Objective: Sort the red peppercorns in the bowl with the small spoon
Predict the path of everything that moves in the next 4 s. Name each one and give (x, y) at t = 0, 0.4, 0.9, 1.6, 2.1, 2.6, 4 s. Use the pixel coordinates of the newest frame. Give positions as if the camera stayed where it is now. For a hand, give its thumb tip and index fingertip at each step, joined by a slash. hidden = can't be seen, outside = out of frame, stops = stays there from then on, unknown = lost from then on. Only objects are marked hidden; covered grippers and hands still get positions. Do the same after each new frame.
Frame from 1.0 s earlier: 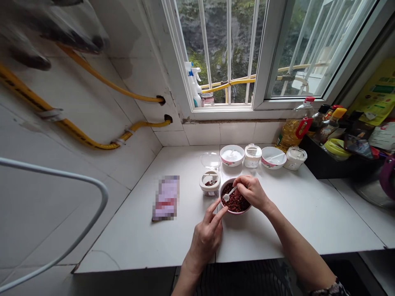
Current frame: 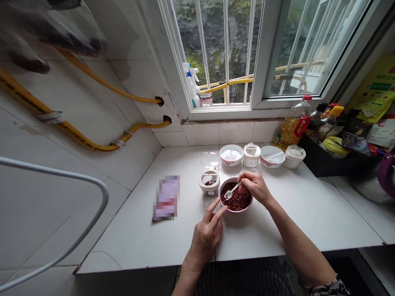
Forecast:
small white plastic spoon: (233, 191) (234, 189) (233, 189) (217, 179) (233, 194) (232, 194) (228, 181)
right hand: (242, 181)/(238, 183) (242, 180)/(237, 186) (242, 180)/(238, 183) (230, 181)/(222, 184) (240, 184)/(236, 190) (240, 185)/(235, 187) (237, 176)/(232, 179)

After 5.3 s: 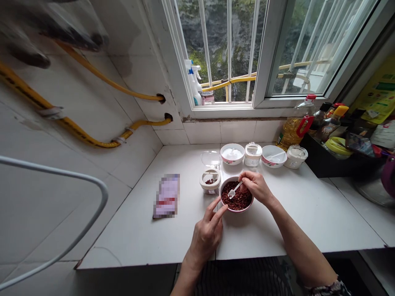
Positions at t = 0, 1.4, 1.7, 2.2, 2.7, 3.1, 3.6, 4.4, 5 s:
right hand: (242, 180)/(239, 183) (238, 183)/(234, 189) (242, 180)/(238, 183) (241, 184)/(238, 190) (240, 185)/(237, 188) (240, 188)/(237, 192) (240, 183)/(238, 186) stops

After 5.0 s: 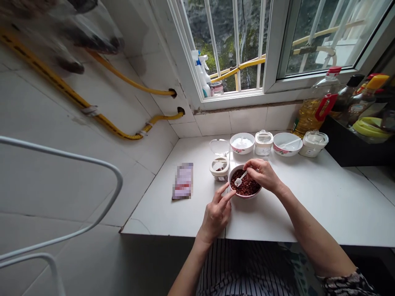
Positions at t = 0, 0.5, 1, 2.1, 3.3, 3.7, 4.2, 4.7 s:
right hand: (248, 168)/(244, 172) (247, 169)/(243, 174) (246, 169)/(242, 173) (249, 166)/(245, 170) (252, 164)/(249, 167) (246, 169)/(242, 175) (246, 166)/(245, 169) (248, 163)/(247, 164)

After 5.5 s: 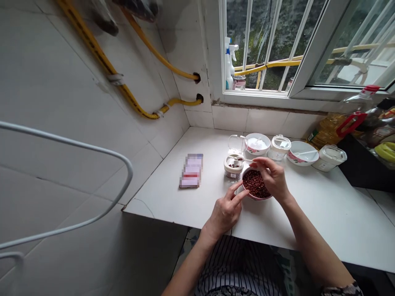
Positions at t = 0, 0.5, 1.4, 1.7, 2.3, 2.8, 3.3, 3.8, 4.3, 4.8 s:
small white plastic spoon: (243, 160) (261, 169) (254, 176) (254, 176) (244, 161) (255, 177) (253, 179) (252, 178) (252, 180) (253, 175)
right hand: (257, 162)/(253, 162) (270, 166)/(265, 168) (263, 170)/(260, 172) (263, 169)/(261, 171) (256, 164)/(251, 164) (265, 171)/(260, 176) (262, 173)/(258, 177) (260, 173)/(256, 177) (261, 173)/(257, 176) (262, 171)/(258, 173)

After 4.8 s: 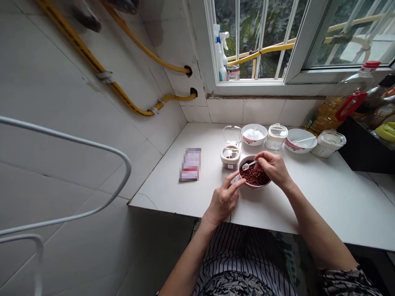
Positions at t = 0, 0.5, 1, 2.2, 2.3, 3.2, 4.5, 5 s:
small white plastic spoon: (249, 164) (248, 170) (250, 169) (258, 161) (259, 164) (255, 166) stops
right hand: (258, 159)/(254, 162) (257, 164)/(253, 169) (259, 162)/(256, 166) (266, 154)/(263, 157) (266, 156)/(263, 160) (263, 154)/(261, 158) (258, 159)/(254, 164) (262, 157)/(258, 162)

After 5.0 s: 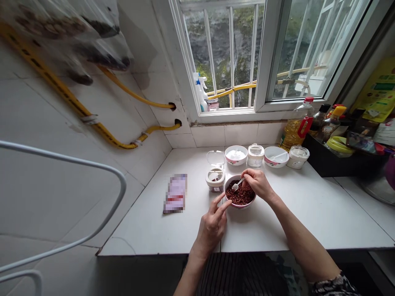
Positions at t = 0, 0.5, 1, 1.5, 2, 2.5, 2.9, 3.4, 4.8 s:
small white plastic spoon: (238, 184) (236, 187) (235, 187) (237, 185) (236, 186) (237, 183) (224, 174) (235, 187) (234, 188)
right hand: (244, 175)/(241, 180) (242, 178)/(239, 182) (240, 178)/(237, 183) (242, 177)/(240, 181) (241, 178)/(238, 182) (244, 174)/(242, 176) (233, 170)/(229, 172) (240, 178)/(238, 184) (239, 178)/(238, 182)

